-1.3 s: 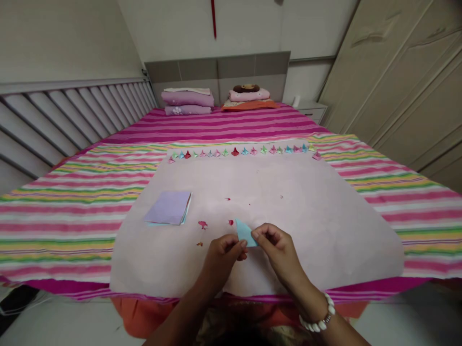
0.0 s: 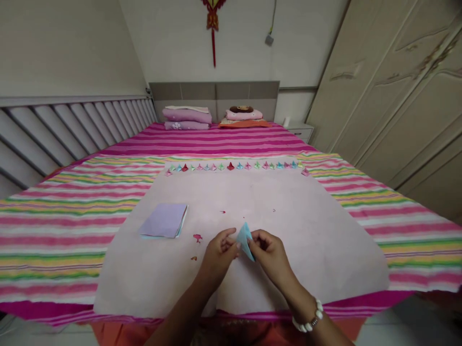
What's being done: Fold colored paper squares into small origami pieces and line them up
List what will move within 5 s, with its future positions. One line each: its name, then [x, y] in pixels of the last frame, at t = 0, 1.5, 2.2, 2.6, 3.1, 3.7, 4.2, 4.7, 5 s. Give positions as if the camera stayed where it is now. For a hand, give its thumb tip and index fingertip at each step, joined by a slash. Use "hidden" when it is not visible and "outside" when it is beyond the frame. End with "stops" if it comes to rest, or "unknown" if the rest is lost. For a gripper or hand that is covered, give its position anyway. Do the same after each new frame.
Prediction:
light blue origami piece: [245, 240] [239, 254] [239, 257] [228, 254] [233, 264] [243, 252] [241, 251] [241, 256] [239, 252]
left hand: [241, 243]/[238, 233] [243, 248]/[239, 234] [237, 241]/[234, 253] [231, 236]/[223, 249] [237, 245]/[233, 250] [228, 244]/[230, 234] [235, 256]/[237, 247] stops
right hand: [245, 239]/[244, 244] [244, 248]/[243, 247] [234, 256]/[237, 265] [240, 260]/[238, 262] [242, 261]/[240, 257] [251, 246]/[250, 243] [250, 247]/[248, 244] [249, 249]/[249, 244] [246, 255]/[246, 245]

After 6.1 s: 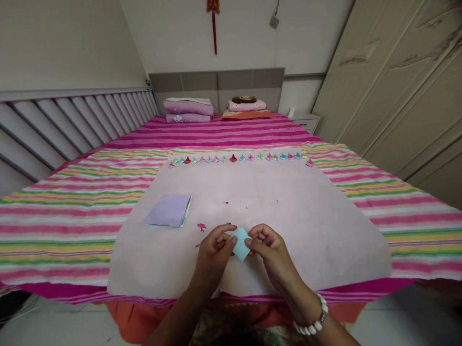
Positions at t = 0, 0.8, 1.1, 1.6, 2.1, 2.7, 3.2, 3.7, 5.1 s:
left hand: [238, 238]/[237, 232] [237, 245]/[238, 234] [236, 242]/[238, 239] [240, 243]/[234, 246] [245, 239]/[243, 250] [239, 242]/[241, 253] [239, 243]/[241, 251] [245, 241]/[247, 235] [241, 238]/[240, 237]
right hand: [246, 238]/[250, 236] [247, 246]/[247, 236] [248, 242]/[245, 237] [243, 243]/[247, 248] [248, 235]/[251, 242] [247, 235]/[248, 247] [243, 246]/[240, 244] [246, 238]/[240, 238] [237, 246]/[242, 248]

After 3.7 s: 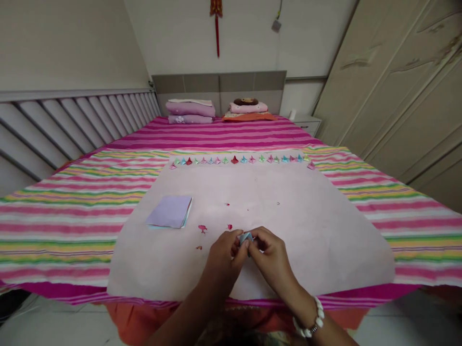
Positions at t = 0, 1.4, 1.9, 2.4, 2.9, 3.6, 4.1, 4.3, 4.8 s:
light blue origami piece: [245, 239] [245, 244] stops
left hand: [246, 244]/[249, 238] [243, 240]/[242, 240] [238, 236]/[237, 247] [244, 246]/[238, 236] [244, 250]/[235, 246] [245, 251]/[241, 251] [247, 252]/[240, 254] [248, 253]/[237, 253] [245, 248]/[241, 258]
right hand: [248, 241]/[242, 241] [239, 249]/[243, 250] [237, 252]/[241, 262] [246, 249]/[247, 240] [245, 249]/[249, 243] [246, 250]/[246, 249] [248, 253]/[248, 250] [247, 253]/[248, 248] [245, 250]/[249, 235]

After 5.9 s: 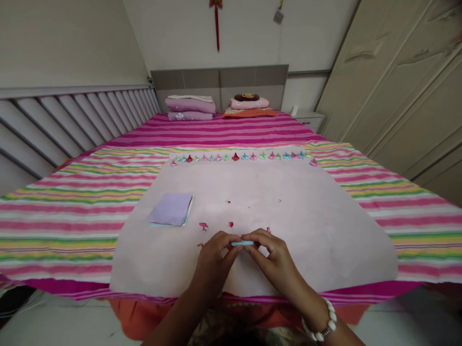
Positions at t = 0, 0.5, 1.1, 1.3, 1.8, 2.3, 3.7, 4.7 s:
light blue origami piece: [243, 243] [242, 245] [245, 245] [245, 246] [243, 249] [245, 237] [244, 216] [247, 217]
left hand: [238, 246]/[242, 241] [238, 246]/[241, 244] [240, 247]/[244, 247] [243, 246]/[246, 252] [243, 241]/[239, 255] [239, 239]/[240, 239] [239, 218]/[239, 219] [241, 222]/[244, 219]
right hand: [246, 245]/[239, 240] [247, 245]/[240, 247] [249, 244]/[245, 248] [247, 246]/[246, 248] [245, 244]/[251, 249] [247, 234]/[252, 241] [249, 218]/[247, 219] [252, 221]/[246, 219]

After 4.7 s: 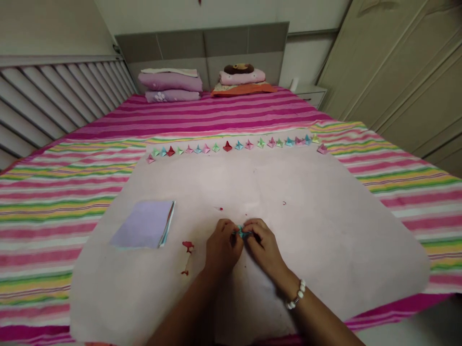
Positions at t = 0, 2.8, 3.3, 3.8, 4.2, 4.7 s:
light blue origami piece: [243, 234] [311, 150] stops
left hand: [236, 235]/[239, 231] [203, 240]/[205, 229] [148, 232]/[153, 225] [158, 248]/[152, 225] [157, 235]/[149, 221] [170, 213]/[160, 208]
right hand: [250, 235]/[242, 234] [300, 160]/[298, 156] [224, 221]/[219, 218] [221, 224]/[217, 222] stops

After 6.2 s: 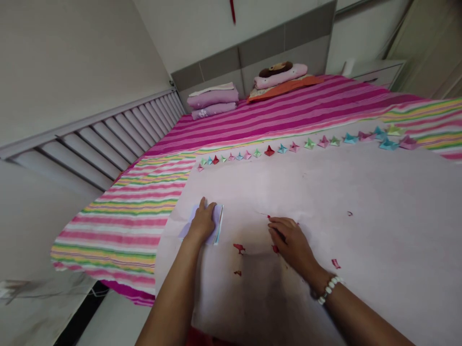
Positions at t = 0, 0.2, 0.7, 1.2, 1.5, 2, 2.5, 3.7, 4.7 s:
purple paper square: [205, 222] [205, 222] [207, 227] [210, 234] [232, 252] [282, 295] outside [302, 330] outside
left hand: [208, 220]/[216, 204] [206, 221]/[215, 204] [205, 218]/[209, 213] [192, 224]/[190, 221] [221, 236]/[217, 237] [263, 268]/[257, 273] [297, 308]/[276, 268] [302, 313]/[303, 301] [308, 342]/[302, 344]
right hand: [271, 228]/[266, 227] [272, 229]/[266, 227] [272, 229]/[266, 227] [270, 229]/[266, 227] [283, 242]/[269, 230] [285, 293]/[293, 237] [317, 318]/[301, 306] [332, 312]/[316, 294] [345, 335]/[316, 281]

